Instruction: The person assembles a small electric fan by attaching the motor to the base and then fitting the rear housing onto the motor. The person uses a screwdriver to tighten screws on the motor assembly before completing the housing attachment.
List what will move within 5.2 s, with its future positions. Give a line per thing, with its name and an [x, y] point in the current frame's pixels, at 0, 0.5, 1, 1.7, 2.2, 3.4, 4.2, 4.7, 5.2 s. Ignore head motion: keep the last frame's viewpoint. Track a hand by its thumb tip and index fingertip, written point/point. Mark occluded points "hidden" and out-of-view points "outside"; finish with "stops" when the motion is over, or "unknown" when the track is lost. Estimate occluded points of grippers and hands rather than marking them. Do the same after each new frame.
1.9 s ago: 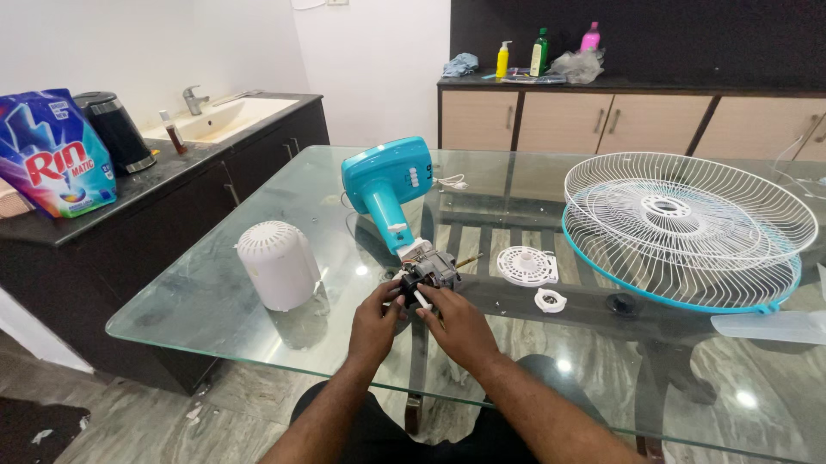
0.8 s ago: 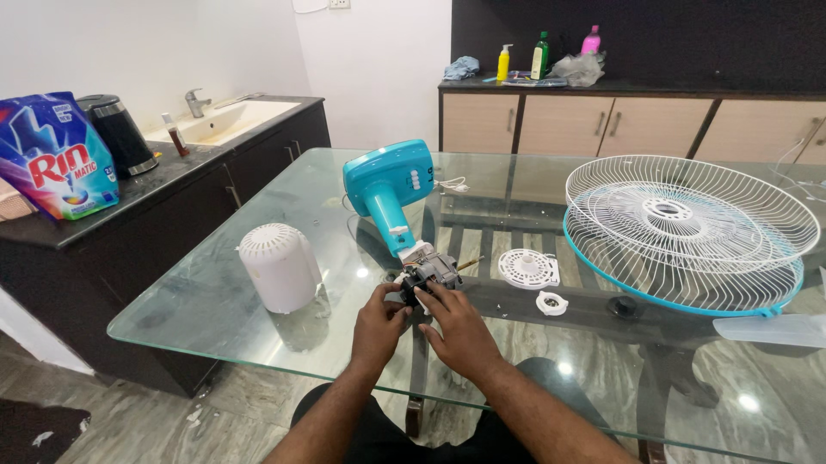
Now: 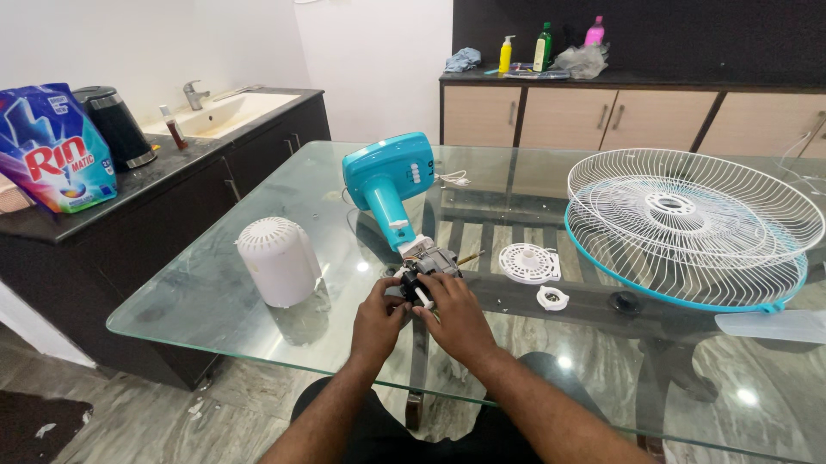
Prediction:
right hand: [417, 310]/[421, 275] [423, 313]/[422, 297] [425, 314]/[425, 303] [422, 316]/[415, 289] [423, 315]/[419, 288] [423, 314]/[422, 280] [419, 311]/[423, 281] [422, 312]/[425, 282] [424, 317]/[427, 286]

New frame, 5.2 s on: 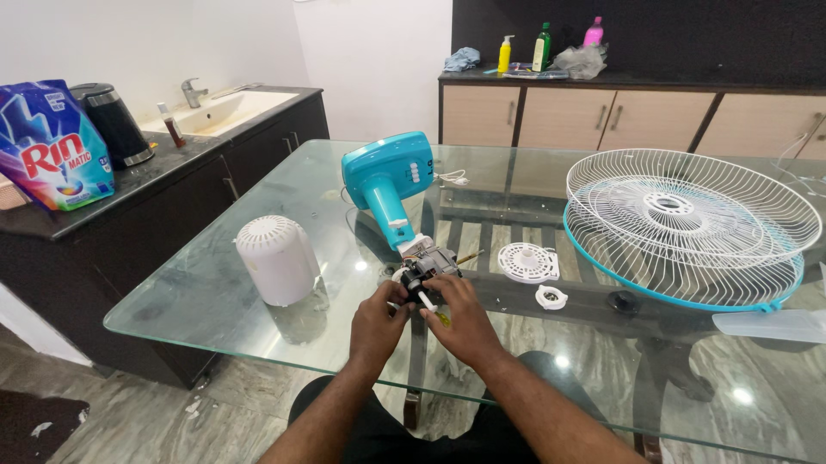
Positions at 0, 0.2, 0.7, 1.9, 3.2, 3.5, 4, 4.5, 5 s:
left hand: [412, 305]/[401, 296] [412, 304]/[402, 295] [412, 304]/[402, 298] [416, 309]/[386, 272] [412, 303]/[401, 268] [413, 305]/[403, 268] [407, 304]/[403, 268] [406, 305]/[399, 274] [409, 301]/[397, 288]
right hand: [423, 316]/[426, 284] [424, 316]/[427, 285] [424, 315]/[428, 288] [423, 316]/[429, 291] [423, 316]/[428, 292] [422, 316]/[426, 292] [419, 313]/[428, 285] [420, 313]/[435, 301] [419, 313]/[431, 298]

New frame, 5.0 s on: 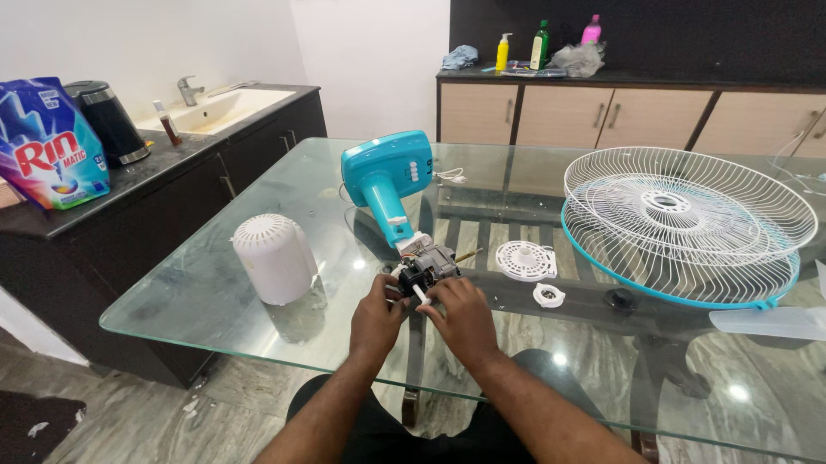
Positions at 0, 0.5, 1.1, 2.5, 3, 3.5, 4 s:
left hand: [407, 300]/[395, 286] [407, 304]/[398, 266] [407, 299]/[394, 269] [406, 295]/[409, 255] stops
right hand: [418, 312]/[430, 296] [418, 311]/[429, 295] [417, 318]/[420, 288] [428, 304]/[431, 282] [490, 293]/[499, 292] stops

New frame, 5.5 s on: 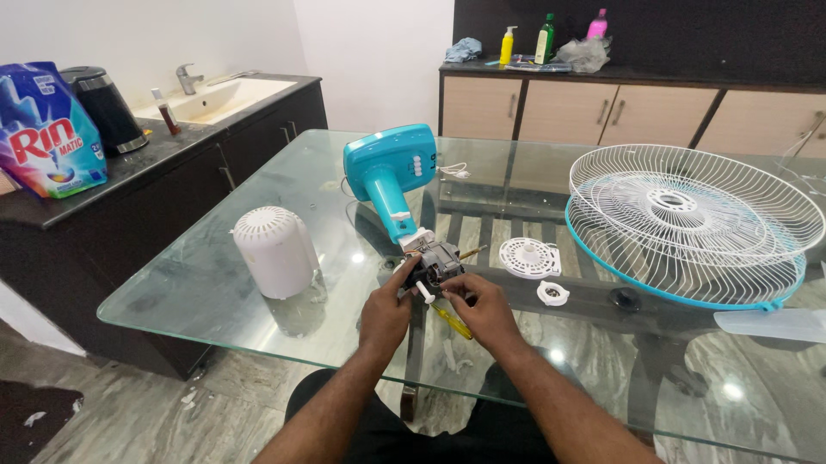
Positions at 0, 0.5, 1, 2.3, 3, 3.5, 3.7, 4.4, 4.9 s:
small metal screw: [440, 285] [429, 275] [422, 274] [418, 275] hidden hidden hidden hidden hidden
right hand: [446, 295]/[443, 284] [434, 283]/[433, 275] [429, 283]/[426, 275] [427, 282]/[424, 276] [424, 282]/[428, 277] stops

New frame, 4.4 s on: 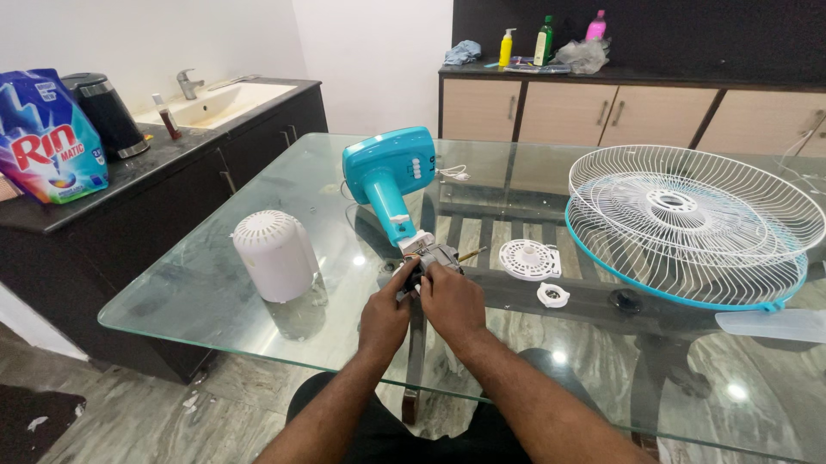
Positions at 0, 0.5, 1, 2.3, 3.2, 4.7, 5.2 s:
yellow-handled screwdriver: hidden hidden [443, 317] [447, 300] stops
right hand: [423, 278]/[431, 280] [422, 279]/[430, 284] [438, 306]/[464, 304] [449, 314]/[448, 293] [448, 311]/[451, 293] stops

